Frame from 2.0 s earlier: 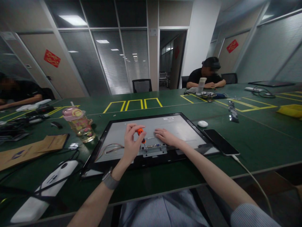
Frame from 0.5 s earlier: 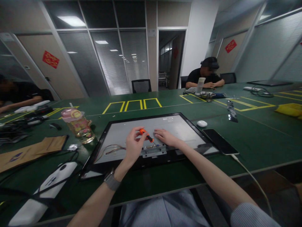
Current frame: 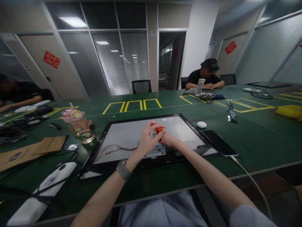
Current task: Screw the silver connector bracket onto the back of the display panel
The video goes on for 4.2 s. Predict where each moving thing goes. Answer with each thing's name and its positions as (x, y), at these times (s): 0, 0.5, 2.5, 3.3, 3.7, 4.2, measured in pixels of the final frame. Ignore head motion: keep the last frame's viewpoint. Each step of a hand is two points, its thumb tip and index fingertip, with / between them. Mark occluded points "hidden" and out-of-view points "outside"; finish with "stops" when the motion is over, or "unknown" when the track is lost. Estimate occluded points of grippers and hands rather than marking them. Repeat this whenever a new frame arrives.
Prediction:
orange and black T-handle screwdriver: (159, 135) (155, 138) (158, 135) (152, 135) stops
left hand: (162, 130)/(164, 128) (155, 135)/(158, 128) (158, 132)/(161, 126) (153, 131)/(155, 125) (152, 131)/(154, 124) (150, 130)/(151, 126)

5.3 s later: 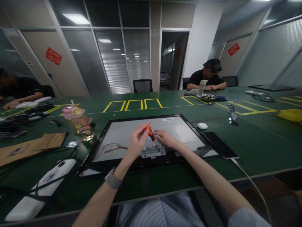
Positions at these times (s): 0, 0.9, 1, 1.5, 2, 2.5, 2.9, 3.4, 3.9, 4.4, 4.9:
left hand: (149, 130)/(152, 124) (151, 132)/(154, 125) (152, 133)/(153, 126) (150, 132)/(153, 127) (149, 132)/(152, 125) (148, 132)/(153, 127) (149, 132)/(152, 126) (150, 133)/(153, 126) (151, 135)/(155, 127) (152, 134)/(152, 131) (151, 133)/(154, 129)

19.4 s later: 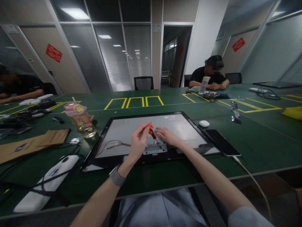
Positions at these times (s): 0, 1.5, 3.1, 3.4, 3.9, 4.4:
left hand: (149, 128)/(152, 123) (148, 127)/(150, 124) (154, 132)/(156, 128) (148, 127)/(152, 122) stops

